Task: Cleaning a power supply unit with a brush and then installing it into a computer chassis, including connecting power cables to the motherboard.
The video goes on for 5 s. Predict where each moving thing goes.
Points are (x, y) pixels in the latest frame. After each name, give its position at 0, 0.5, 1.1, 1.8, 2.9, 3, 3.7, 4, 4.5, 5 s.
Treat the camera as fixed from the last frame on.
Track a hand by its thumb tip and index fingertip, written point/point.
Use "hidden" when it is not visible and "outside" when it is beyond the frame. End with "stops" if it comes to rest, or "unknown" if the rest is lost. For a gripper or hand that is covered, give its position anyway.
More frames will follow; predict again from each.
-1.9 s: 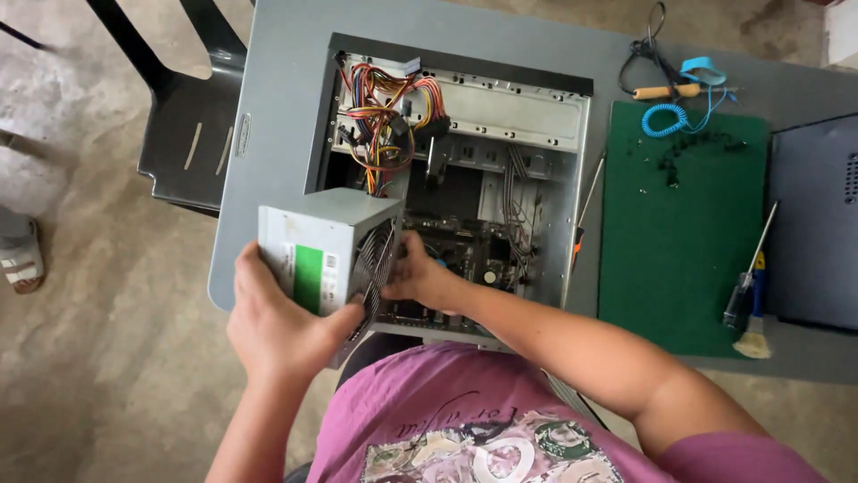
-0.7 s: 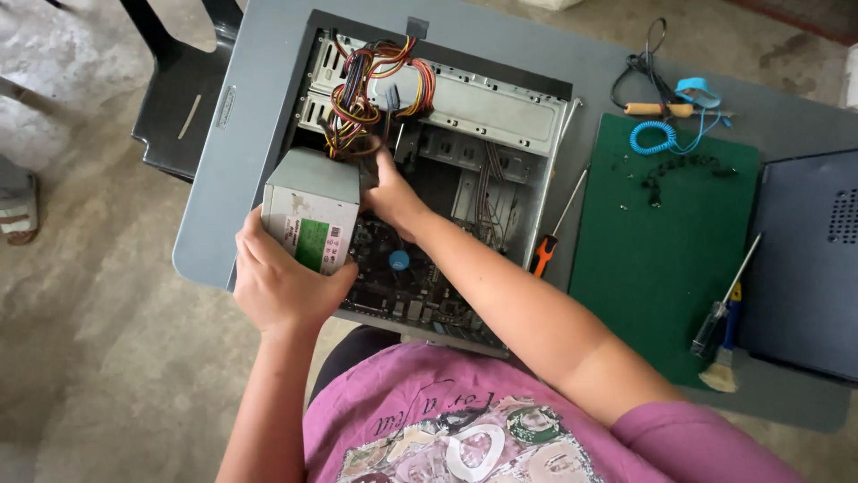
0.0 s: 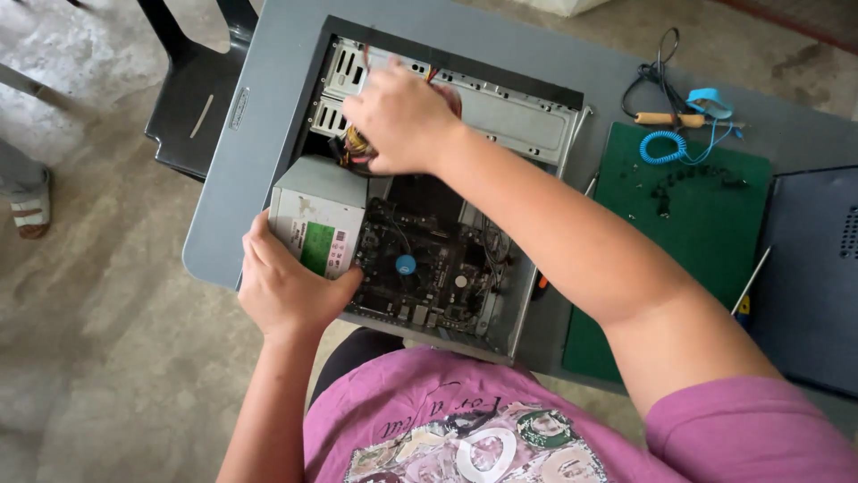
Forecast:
grey power supply unit with green label: (319, 225) (318, 222) (332, 220) (342, 205) (341, 206) (339, 207) (324, 213) (325, 211) (322, 206) (317, 206)
bundle of multicoloured power cables: (382, 121) (386, 158) (393, 189) (405, 194) (444, 198) stops
left hand: (351, 269)/(263, 217) (345, 270)/(267, 209) (353, 261)/(290, 199) (356, 240)/(300, 177) (367, 228)/(304, 167) (363, 226)/(304, 171) (298, 192)/(283, 161) (300, 190)/(282, 163) (272, 269)/(274, 198) (263, 270)/(271, 198)
right hand: (360, 167)/(369, 126) (411, 162)/(414, 160) (409, 219)/(418, 213) (423, 222)/(404, 205) (326, 186)/(357, 168) (326, 186)/(358, 169) (314, 185)/(362, 165) (304, 179)/(366, 155) (304, 181)/(341, 152) (321, 179)/(334, 154)

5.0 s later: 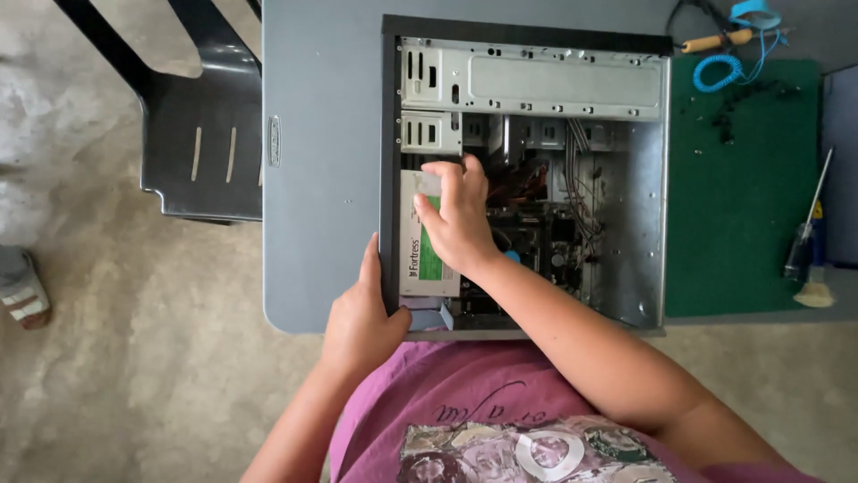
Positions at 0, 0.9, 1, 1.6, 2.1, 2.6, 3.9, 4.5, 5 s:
grey power supply unit with green label: (432, 233) (429, 248) (432, 249) (425, 269) (428, 274) stops
bundle of multicoloured power cables: (520, 181) (520, 181) (520, 181) (520, 181) (520, 181) (499, 185) (490, 196) (495, 198) (474, 183)
left hand: (398, 315)/(375, 236) (392, 288)/(374, 247) (391, 287)/(374, 246) (390, 284)/(374, 245) (425, 261)/(393, 199) (460, 230)/(428, 219) (475, 218)/(475, 207) (474, 207)/(463, 182) (466, 188)/(458, 185)
right hand: (417, 202)/(428, 172) (409, 215)/(413, 194) (410, 216)/(414, 197) (404, 229)/(423, 211) (426, 275)/(435, 218) (459, 242)/(448, 204) (504, 202)/(521, 189) (513, 224)/(509, 212) (552, 209)/(539, 212)

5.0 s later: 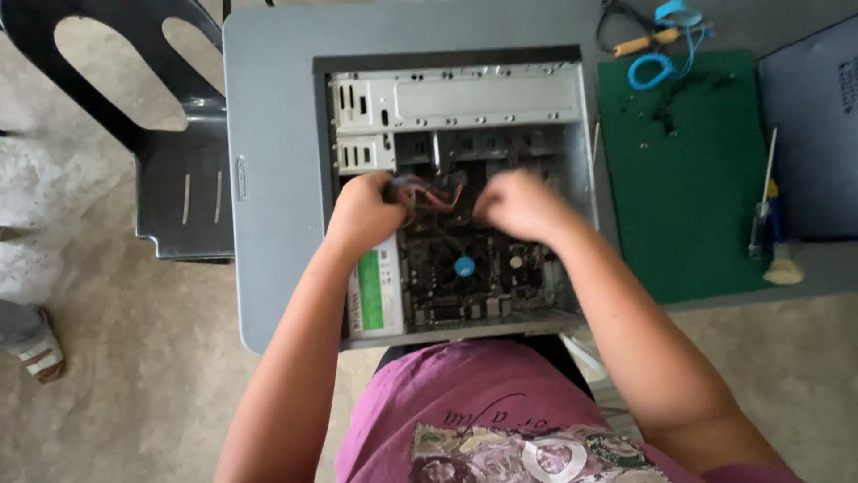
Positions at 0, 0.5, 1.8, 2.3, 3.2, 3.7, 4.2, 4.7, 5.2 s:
bundle of multicoloured power cables: (422, 196) (444, 192) (386, 195) (389, 188) (376, 147) (392, 159) (379, 179) (410, 183) (392, 180)
left hand: (404, 200)/(399, 199) (409, 204)/(401, 196) (375, 248)/(357, 245) (310, 220)/(251, 201) (382, 190)/(376, 171) (383, 195)/(368, 167) (327, 196)/(324, 189) (411, 176)/(377, 116) (368, 188)/(304, 134)
right hand: (489, 211)/(478, 215) (456, 233)/(445, 214) (434, 220)/(442, 220) (396, 201)/(405, 197) (378, 194)/(369, 164) (382, 183)/(378, 173) (417, 142)/(423, 141) (387, 161)/(381, 168) (441, 137)/(433, 144)

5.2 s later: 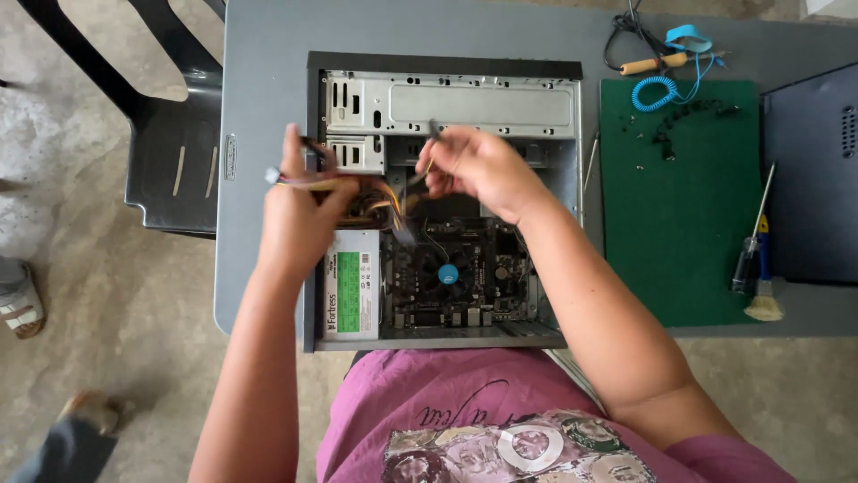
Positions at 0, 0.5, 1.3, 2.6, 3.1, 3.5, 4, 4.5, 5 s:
bundle of multicoloured power cables: (369, 197) (345, 198) (327, 227) (412, 204) (414, 206) (397, 189) (381, 195) (361, 181) (386, 178)
left hand: (355, 191)/(295, 129) (257, 233)/(247, 201) (299, 242)/(272, 232) (387, 212)/(382, 217) (389, 216)/(382, 220) (385, 204)/(370, 210) (383, 207)/(365, 191) (378, 200)/(364, 179) (398, 190)/(386, 200)
right hand: (431, 149)/(424, 154) (447, 122)/(439, 125) (346, 248)/(325, 182) (450, 177)/(448, 159) (454, 181)/(455, 165) (437, 184)/(446, 183) (430, 213)/(423, 186) (369, 207)/(367, 184) (375, 193)/(375, 171)

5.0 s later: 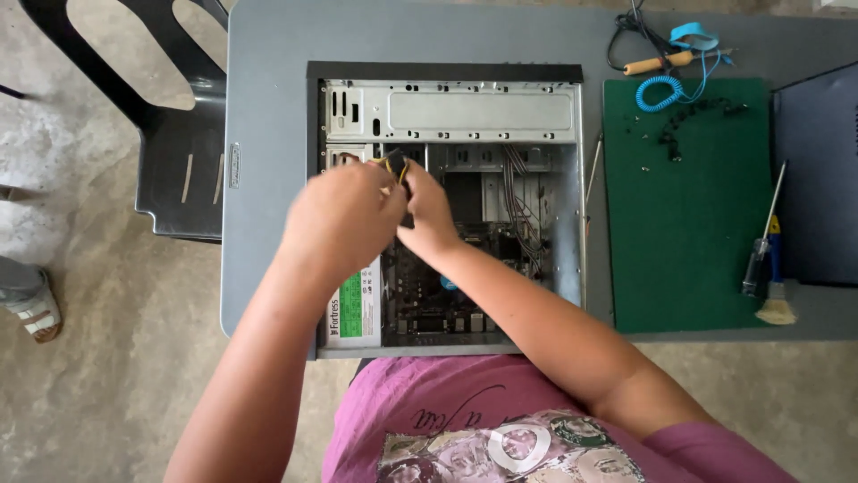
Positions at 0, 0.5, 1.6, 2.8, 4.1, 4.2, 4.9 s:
bundle of multicoloured power cables: (389, 181) (383, 185) (393, 190) (393, 204) (392, 204) (390, 203) (380, 207)
left hand: (400, 194)/(388, 203) (367, 220)/(361, 204) (386, 223)/(380, 221) (373, 223)/(369, 232) (383, 223)/(385, 216) (386, 224)/(390, 212) (373, 216)/(365, 220)
right hand: (378, 196)/(377, 174) (378, 217)/(402, 178) (386, 233)/(406, 198) (401, 216)/(416, 220) (395, 202)/(423, 211) (398, 197)/(427, 203) (401, 225)/(406, 204)

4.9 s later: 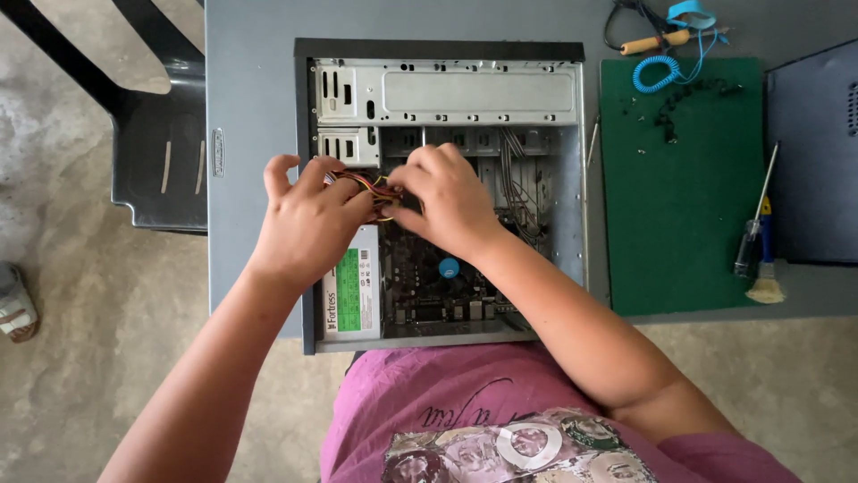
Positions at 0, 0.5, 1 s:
left hand: (364, 202)/(356, 206) (369, 216)/(361, 211) (351, 228)/(353, 239)
right hand: (393, 210)/(399, 189) (389, 219)/(391, 200) (410, 186)/(420, 183)

